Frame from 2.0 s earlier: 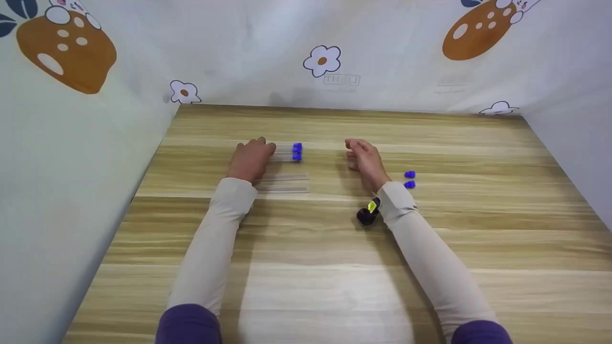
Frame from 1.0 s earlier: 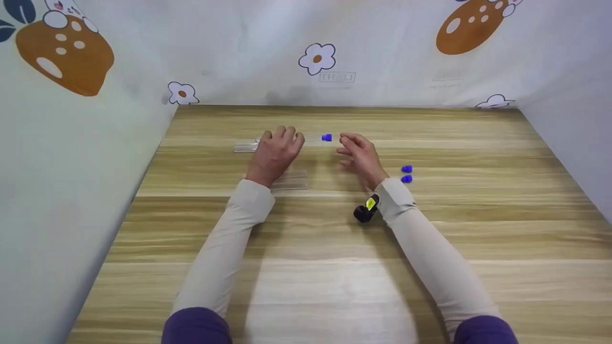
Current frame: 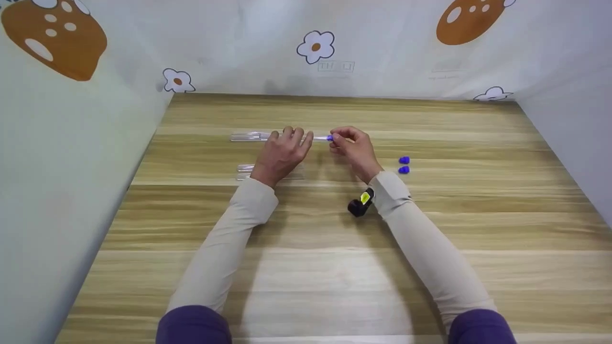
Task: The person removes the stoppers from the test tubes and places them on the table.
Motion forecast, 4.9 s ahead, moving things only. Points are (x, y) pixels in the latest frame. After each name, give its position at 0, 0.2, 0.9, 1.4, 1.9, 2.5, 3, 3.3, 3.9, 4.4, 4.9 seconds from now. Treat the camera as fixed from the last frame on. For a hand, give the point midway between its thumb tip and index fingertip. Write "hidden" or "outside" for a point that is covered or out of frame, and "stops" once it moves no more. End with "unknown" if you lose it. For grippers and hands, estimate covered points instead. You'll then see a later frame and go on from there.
clear test tube: (296, 138) (296, 140) (298, 143) (302, 143) (305, 148) (305, 146) (307, 144) (305, 146) (307, 145) (310, 145) (305, 144)
blue stopper: (331, 138) (330, 140) (334, 142) (337, 143) (340, 147) (340, 143) (342, 141) (341, 142) (343, 144) (345, 148) (343, 144)
right hand: (328, 138) (328, 141) (331, 143) (334, 143) (337, 147) (336, 143) (339, 143) (337, 144) (339, 144) (342, 149) (339, 143)

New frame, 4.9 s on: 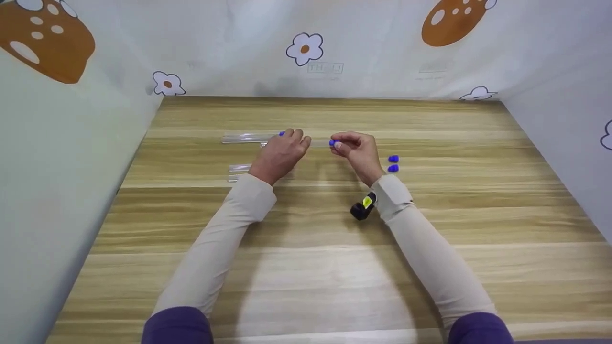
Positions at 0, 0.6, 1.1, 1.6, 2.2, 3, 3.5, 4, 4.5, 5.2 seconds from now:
clear test tube: (295, 144) (297, 140) (295, 138) (287, 138) (258, 140) (259, 146) (258, 151) (259, 152) (257, 154) (258, 159)
blue stopper: (333, 143) (334, 140) (337, 138) (351, 131) (374, 123) (388, 138) (389, 146) stops
left hand: (296, 144) (294, 142) (292, 139) (279, 139) (260, 142) (256, 148) stops
right hand: (330, 143) (330, 143) (333, 138) (349, 132) (372, 124) (386, 138) (386, 146) (388, 147) (388, 146) (379, 133)

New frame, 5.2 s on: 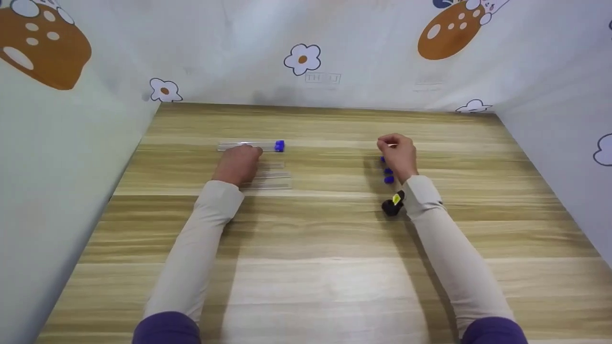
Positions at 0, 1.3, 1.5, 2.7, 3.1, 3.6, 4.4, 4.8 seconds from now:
clear test tube: (249, 149) (249, 149) (249, 149) (249, 149) (249, 157) (248, 158) (253, 150) (263, 145)
blue stopper: (279, 149) (279, 149) (279, 149) (279, 149) (279, 156) (279, 157) (285, 144) (298, 143)
left hand: (251, 161) (250, 144) (253, 142) (246, 150) (249, 156) (247, 158) (252, 149) (262, 143)
right hand: (375, 144) (340, 141) (337, 139) (330, 141) stops

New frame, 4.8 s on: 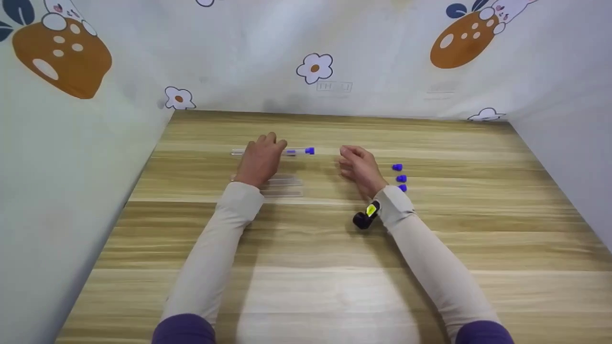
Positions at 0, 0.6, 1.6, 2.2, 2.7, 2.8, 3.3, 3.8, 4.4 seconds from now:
clear test tube: (275, 153) (295, 154) (306, 162) (305, 165) (305, 165) (306, 165) (304, 165) (304, 165) (299, 153)
blue stopper: (310, 151) (330, 153) (342, 163) (342, 164) (344, 161) (344, 161) (342, 163) (341, 165) (352, 152)
left hand: (274, 151) (294, 153) (308, 161) (304, 165) (306, 169) (306, 169) (305, 167) (305, 160) (294, 153)
right hand: (338, 152) (340, 151) (337, 162) (337, 162) (337, 163) (337, 163) (337, 163) (335, 165) (349, 152)

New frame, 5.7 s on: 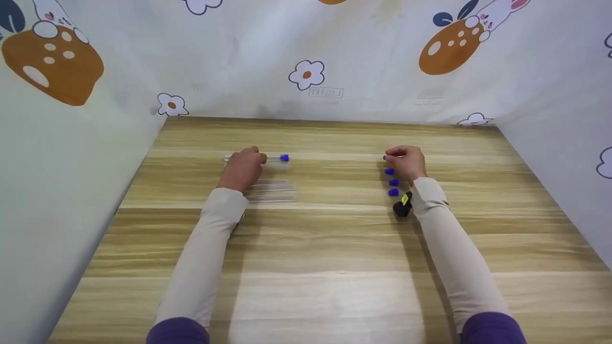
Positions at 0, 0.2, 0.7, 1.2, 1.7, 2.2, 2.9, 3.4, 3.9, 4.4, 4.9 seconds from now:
left hand: (259, 166) (256, 169) (254, 171) (252, 172) (256, 170) (259, 170) (268, 144) (272, 147) (269, 148) (264, 156) (259, 160)
right hand: (383, 158) (382, 161) (384, 162) (385, 164) (386, 164) (384, 151) (367, 135) (355, 136) (348, 135) (334, 139) (314, 146)

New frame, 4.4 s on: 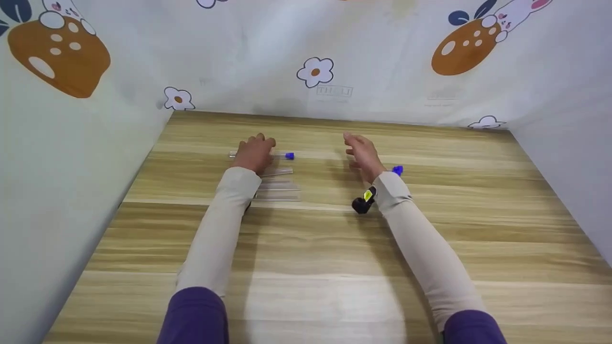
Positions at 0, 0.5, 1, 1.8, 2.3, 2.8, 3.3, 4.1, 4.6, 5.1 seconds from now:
clear test tube: (259, 155) (258, 157) (256, 156) (286, 148) (294, 150) (298, 154) (301, 153) stops
blue stopper: (290, 156) (288, 157) (287, 153) (319, 149) (328, 153) (332, 156) (334, 156) stops
left hand: (269, 153) (264, 158) (263, 154) (295, 151) (303, 150) (305, 157) stops
right hand: (341, 139) (320, 145) (312, 146) (324, 145) (324, 150) (328, 155) (331, 155) stops

